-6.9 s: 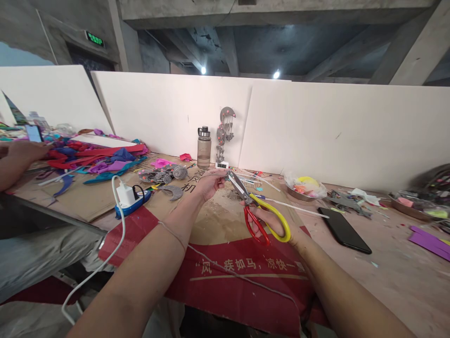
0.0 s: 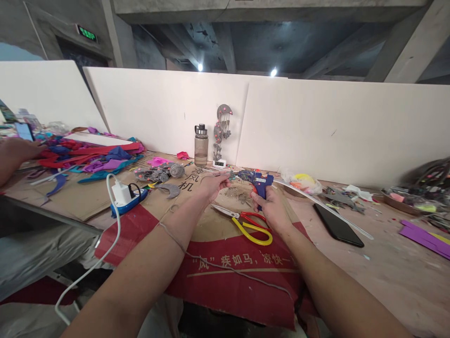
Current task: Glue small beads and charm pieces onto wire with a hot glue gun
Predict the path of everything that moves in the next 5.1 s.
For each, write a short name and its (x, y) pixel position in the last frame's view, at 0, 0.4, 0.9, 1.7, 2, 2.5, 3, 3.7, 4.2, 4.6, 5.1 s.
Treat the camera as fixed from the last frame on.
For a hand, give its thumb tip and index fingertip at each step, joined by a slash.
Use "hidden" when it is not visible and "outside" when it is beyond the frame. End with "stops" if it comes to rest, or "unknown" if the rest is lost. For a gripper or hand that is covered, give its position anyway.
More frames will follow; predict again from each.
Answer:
blue hot glue gun: (259, 180) (259, 181) (259, 181) (259, 180) (259, 181) (259, 180) (260, 180) (258, 193) (262, 195) (268, 198) hidden
small gray charm on string: (232, 176) (232, 176) (232, 176) (233, 176) (232, 177) (232, 176) (233, 177) (232, 175) (235, 173) (240, 177) (241, 182)
left hand: (232, 175)/(229, 175) (233, 175)/(230, 175) (233, 174)/(229, 175) (234, 176)/(230, 176) (234, 175)/(230, 175) (233, 175)/(229, 175) (234, 175)/(230, 175) (232, 174)/(228, 174) (236, 175)/(231, 175) (239, 179)/(236, 178) (242, 183)/(236, 181)
right hand: (251, 192)/(258, 194) (251, 192)/(257, 193) (251, 192)/(258, 194) (251, 191)/(259, 194) (251, 191)/(258, 194) (251, 192)/(258, 193) (251, 191)/(258, 193) (256, 199)/(261, 204) (242, 185)/(244, 191) (239, 183)/(242, 190) (245, 187)/(244, 191)

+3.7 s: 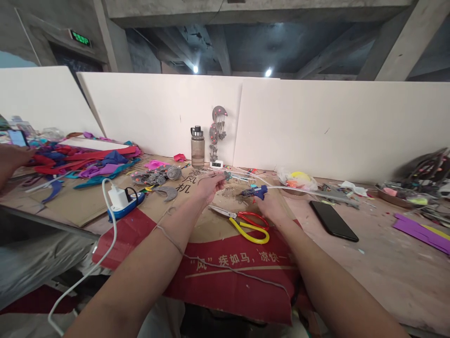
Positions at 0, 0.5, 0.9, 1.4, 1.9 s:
blue hot glue gun: (255, 192) (259, 195) (263, 197) hidden hidden
small gray charm on string: (228, 176) (231, 174) (236, 177) (237, 183) (240, 187)
left hand: (228, 175)/(224, 175) (232, 176)/(227, 176) (235, 179)/(232, 178) (238, 183)/(232, 182) (243, 186)/(238, 186)
right hand: (253, 198)/(258, 203) (238, 185)/(240, 191) (235, 184)/(238, 190) (241, 187)/(240, 191) (242, 188)/(241, 193)

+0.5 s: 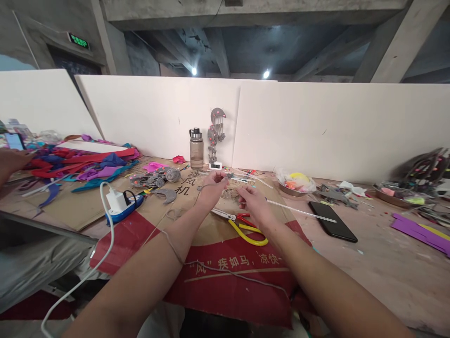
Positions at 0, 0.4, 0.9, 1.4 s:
small gray charm on string: (229, 176) (235, 179) (236, 184) (239, 188)
left hand: (231, 177)/(226, 177) (234, 181)/(231, 180) (236, 185)/(230, 183) (242, 188)/(237, 188)

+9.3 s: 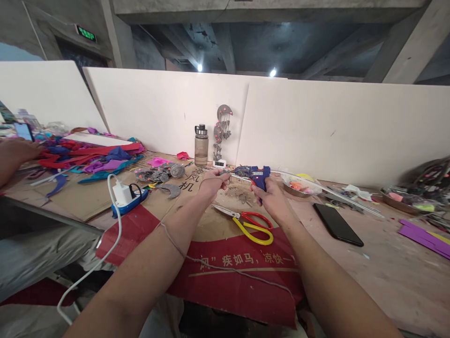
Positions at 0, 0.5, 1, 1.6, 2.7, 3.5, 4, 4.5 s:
small gray charm on string: (229, 176) (231, 175) (234, 175) (244, 181) (241, 177) (234, 174) (233, 174) (225, 169)
left hand: (234, 173)/(227, 178) (234, 174)/(227, 178) (240, 178)/(235, 180) (248, 185)/(246, 185) (242, 179)/(240, 180) (237, 173)/(233, 177) (236, 172)/(232, 176) (227, 169)/(222, 172)

